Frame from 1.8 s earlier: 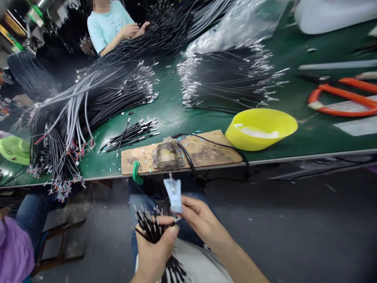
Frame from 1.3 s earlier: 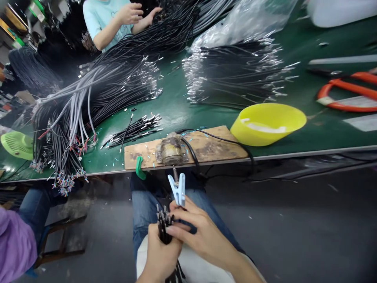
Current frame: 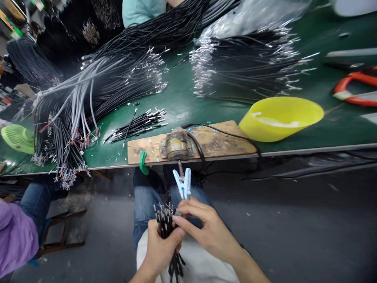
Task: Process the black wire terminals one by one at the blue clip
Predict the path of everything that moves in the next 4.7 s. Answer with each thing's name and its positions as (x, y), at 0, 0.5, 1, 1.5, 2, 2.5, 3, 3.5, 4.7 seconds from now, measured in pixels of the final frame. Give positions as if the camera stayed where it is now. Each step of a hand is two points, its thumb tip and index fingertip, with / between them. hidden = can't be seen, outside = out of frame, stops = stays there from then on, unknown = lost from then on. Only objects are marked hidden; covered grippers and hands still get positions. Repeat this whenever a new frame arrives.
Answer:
bundle of short black wires: (169, 237) (165, 232) (168, 234) (168, 235) (166, 227) (161, 218) (163, 219) (166, 234) (176, 250)
left hand: (183, 222)/(174, 233) (178, 216)/(168, 219) (173, 217)/(172, 225) (179, 216)/(172, 226) (189, 224)/(181, 225) (182, 209)/(175, 210) (183, 209)/(178, 209) (182, 219)/(177, 211) (186, 233)/(187, 254)
right hand: (173, 211)/(179, 225) (178, 203)/(189, 224) (181, 208)/(176, 220) (181, 206)/(185, 221) (191, 216)/(189, 221) (183, 169)/(169, 178) (195, 171)/(174, 178) (183, 212)/(185, 221) (182, 220)/(189, 237)

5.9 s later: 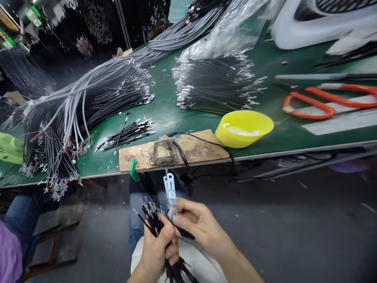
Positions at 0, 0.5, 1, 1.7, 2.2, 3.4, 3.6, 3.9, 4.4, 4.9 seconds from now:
bundle of short black wires: (162, 238) (156, 232) (151, 229) (154, 229) (157, 239) (154, 238) (154, 237) (156, 238) (160, 239) (159, 239)
left hand: (169, 223)/(172, 234) (173, 225)/(171, 226) (171, 218)/(166, 222) (171, 216)/(168, 218) (164, 229)/(170, 235) (163, 220)/(160, 226) (165, 220)/(161, 229) (166, 218)/(159, 224) (167, 223)/(169, 236) (170, 223)/(164, 230)
right hand: (170, 216)/(173, 223) (174, 213)/(171, 219) (165, 174)/(167, 188) (178, 186)/(177, 199) (173, 211)/(174, 217) (162, 214)/(166, 225) (162, 213)/(164, 224) (163, 210)/(171, 229) (168, 211)/(168, 227) (169, 210)/(174, 222)

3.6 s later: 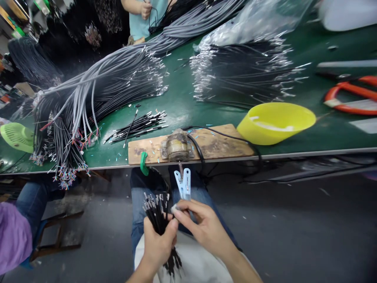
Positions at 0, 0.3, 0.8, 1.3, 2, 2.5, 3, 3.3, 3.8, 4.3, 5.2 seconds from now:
left hand: (175, 215)/(169, 223) (176, 213)/(167, 218) (177, 218)/(178, 230) (180, 218)/(172, 224) (175, 214)/(174, 223) (179, 214)/(175, 217) (179, 214)/(173, 218) (179, 215)/(176, 220) (177, 214)/(169, 220) (182, 216)/(170, 221) (177, 215)/(168, 224)
right hand: (171, 207)/(173, 218) (174, 205)/(181, 224) (179, 205)/(178, 221) (180, 205)/(184, 217) (182, 212)/(179, 211) (188, 203)/(190, 213) (188, 203)/(188, 214) (185, 205)/(188, 218) (185, 201)/(183, 207) (190, 209)/(189, 221) (182, 210)/(182, 219)

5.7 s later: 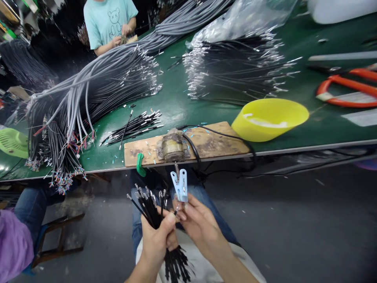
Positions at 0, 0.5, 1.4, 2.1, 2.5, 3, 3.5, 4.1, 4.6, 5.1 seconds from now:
bundle of short black wires: (161, 230) (163, 229) (162, 230) (162, 228) (156, 221) (155, 216) (155, 211) (158, 220) (164, 229) (167, 235)
small dark blade tool: hidden (190, 229) hidden hidden hidden hidden hidden hidden (187, 215) (185, 219)
left hand: (173, 213)/(168, 223) (184, 226)/(177, 226) (174, 215)/(169, 215) (177, 217)/(173, 220) (180, 222)/(173, 222) unknown
right hand: (182, 204)/(175, 203) (183, 211)/(187, 219) (181, 213)/(183, 216) (182, 212)/(184, 222) (178, 198)/(182, 206) (174, 169)/(173, 184) (179, 168)/(168, 179) (184, 193)/(183, 206) (173, 207)/(177, 219) (172, 204)/(173, 222)

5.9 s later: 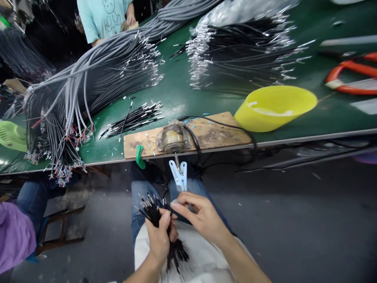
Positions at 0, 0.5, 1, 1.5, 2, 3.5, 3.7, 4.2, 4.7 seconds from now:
bundle of short black wires: (164, 230) (162, 218) (164, 218) (160, 211) (151, 205) (154, 202) (157, 211) (156, 211) (149, 203)
small dark blade tool: (178, 214) (180, 212) (182, 210) (185, 208) hidden hidden (183, 214) (185, 216) hidden
left hand: (168, 209)/(171, 220) (168, 201)/(171, 214) (172, 201)/(179, 213) (179, 204)/(178, 215) (178, 203)/(177, 203) (176, 203)/(176, 210) (171, 204)/(174, 216) (180, 215)/(176, 225) (171, 201)/(170, 204)
right hand: (170, 202)/(177, 217) (176, 194)/(170, 203) (177, 192)/(175, 198) (186, 196)/(179, 202) (185, 160)/(167, 170) (186, 180)/(180, 192) (179, 209)/(174, 200) (192, 207)/(185, 218) (186, 159)/(186, 178)

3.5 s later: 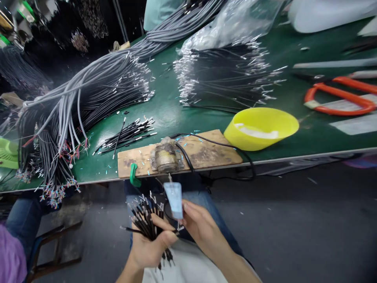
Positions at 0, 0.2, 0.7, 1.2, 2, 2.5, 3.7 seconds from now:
bundle of short black wires: (150, 230) (154, 239) (153, 240) (145, 231) (148, 227) (150, 230) (171, 276)
small dark blade tool: hidden (181, 245) (183, 248) hidden hidden hidden (186, 257)
left hand: (173, 232)/(174, 237) (168, 232)/(172, 244) (178, 247)/(175, 256) (167, 230)/(167, 231) (173, 225)/(174, 227) (177, 234)/(177, 237) (183, 263)/(178, 259)
right hand: (182, 203)/(177, 215) (177, 239)/(171, 226) (189, 239)/(183, 249) (180, 183)/(182, 201) (173, 182)/(166, 194) (178, 192)/(171, 208) (168, 254)/(164, 244)

